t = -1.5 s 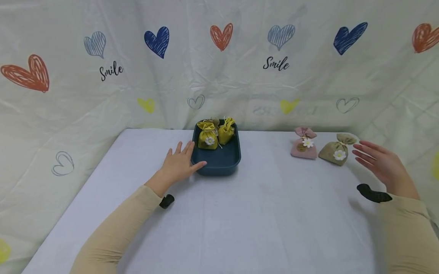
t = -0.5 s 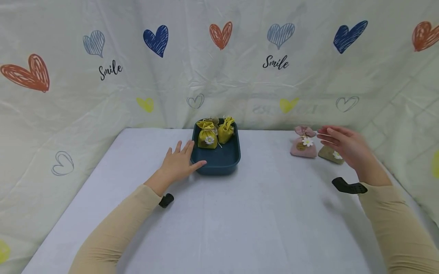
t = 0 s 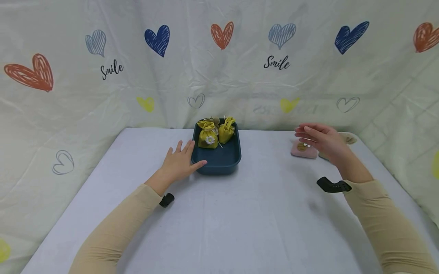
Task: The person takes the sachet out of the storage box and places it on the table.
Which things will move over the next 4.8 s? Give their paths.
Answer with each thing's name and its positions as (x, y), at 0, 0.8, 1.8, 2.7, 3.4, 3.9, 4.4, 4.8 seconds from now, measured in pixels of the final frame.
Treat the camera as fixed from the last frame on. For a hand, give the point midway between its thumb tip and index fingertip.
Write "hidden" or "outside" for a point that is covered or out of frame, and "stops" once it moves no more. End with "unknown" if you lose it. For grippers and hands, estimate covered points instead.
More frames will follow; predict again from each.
right hand: (307, 129) (275, 133) (243, 134) (231, 125) (223, 127) (219, 128) (214, 131) (215, 133)

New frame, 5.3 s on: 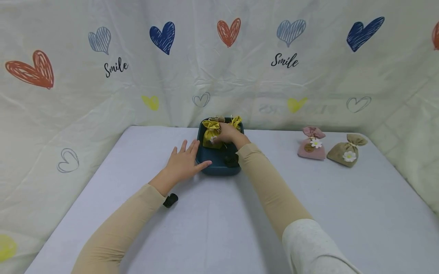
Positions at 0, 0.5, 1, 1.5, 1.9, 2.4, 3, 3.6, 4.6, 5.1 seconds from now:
yellow sachet with white flower: (212, 135) (212, 135) (212, 135) (214, 132) (217, 131) (219, 131) (226, 134) (233, 138) (254, 143) (265, 146)
right hand: (220, 133) (221, 131) (220, 130) (221, 129) (223, 127) (227, 127) (235, 129) (242, 133) (265, 138) (274, 145)

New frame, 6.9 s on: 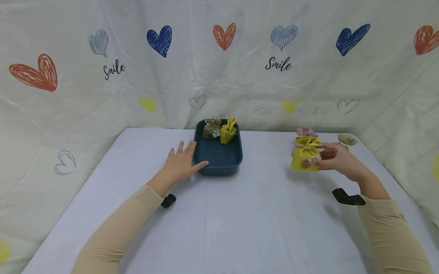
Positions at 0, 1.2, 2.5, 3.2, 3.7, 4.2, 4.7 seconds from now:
yellow sachet with white flower: (306, 155) (318, 164) (321, 164) (317, 161) stops
right hand: (320, 154) (330, 162) (331, 167) (336, 168) (340, 162) (335, 153) (321, 144)

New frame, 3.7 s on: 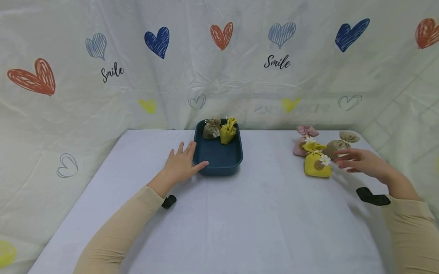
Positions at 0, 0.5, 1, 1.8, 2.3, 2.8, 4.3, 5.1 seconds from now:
right hand: (342, 159) (336, 151) (322, 142) (282, 136) (263, 132) (251, 127) (237, 120) (237, 121)

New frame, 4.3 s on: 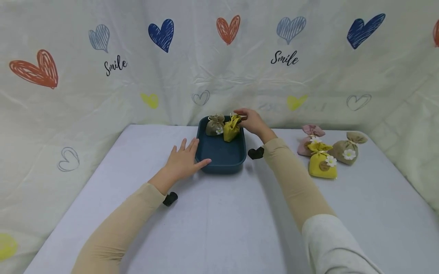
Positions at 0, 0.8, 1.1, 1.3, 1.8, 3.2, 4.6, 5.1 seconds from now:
yellow sachet with white flower: (232, 129) (231, 130) (230, 130) (229, 131) (226, 134) (226, 135) (226, 136) (228, 131)
right hand: (242, 117) (241, 119) (240, 120) (239, 120) (235, 123) (235, 127) (233, 127) (236, 120)

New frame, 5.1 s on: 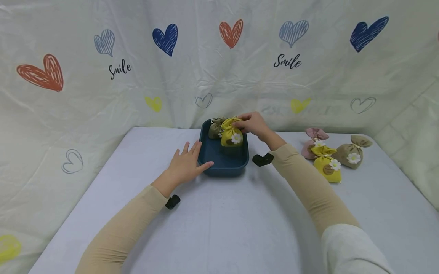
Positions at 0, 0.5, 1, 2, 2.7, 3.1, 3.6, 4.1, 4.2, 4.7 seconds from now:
yellow sachet with white flower: (231, 133) (235, 130) (242, 130) (268, 132) (290, 138) (309, 143) (329, 147) (345, 153) (347, 153) (359, 155)
right hand: (239, 122) (244, 120) (252, 119) (280, 121) (305, 127) (326, 131) (351, 136) (366, 142) (369, 143) (381, 148)

